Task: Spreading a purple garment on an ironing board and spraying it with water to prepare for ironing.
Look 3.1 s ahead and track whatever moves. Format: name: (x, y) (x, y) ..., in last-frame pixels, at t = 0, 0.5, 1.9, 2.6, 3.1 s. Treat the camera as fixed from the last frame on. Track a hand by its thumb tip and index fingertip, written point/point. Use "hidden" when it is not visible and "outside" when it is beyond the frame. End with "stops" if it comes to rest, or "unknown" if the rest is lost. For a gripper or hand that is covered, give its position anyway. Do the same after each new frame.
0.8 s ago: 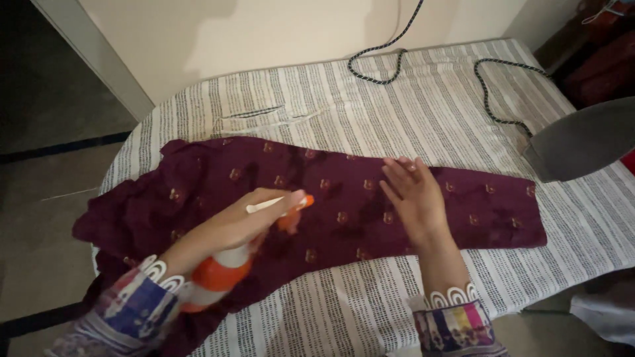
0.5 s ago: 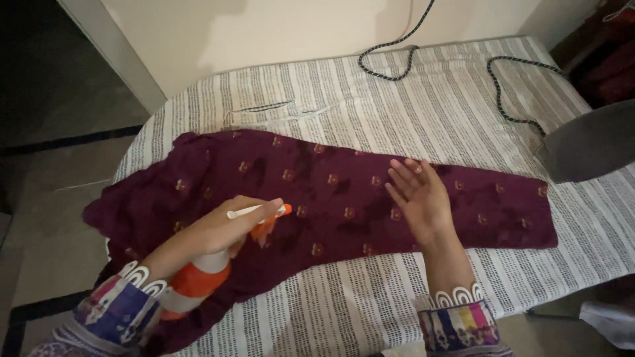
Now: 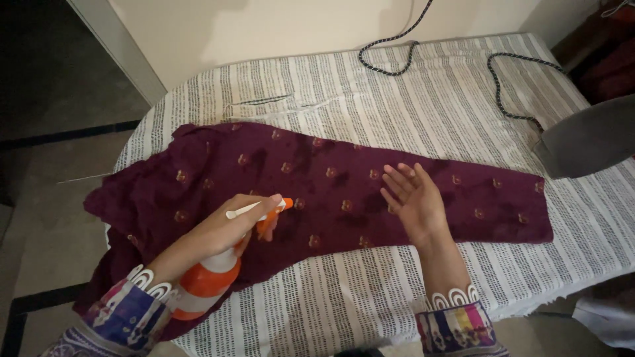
orange and white spray bottle: (216, 268) (248, 271) (321, 37) (370, 68) (370, 68)
left hand: (276, 197)/(266, 230) (291, 200)/(279, 237) (323, 28)/outside (314, 137)/(309, 118) (388, 209)/(392, 201)
right hand: (419, 166)/(401, 169) (423, 166)/(405, 170) (393, 78)/(372, 83) (420, 115)/(386, 114) (491, 205)/(454, 194)

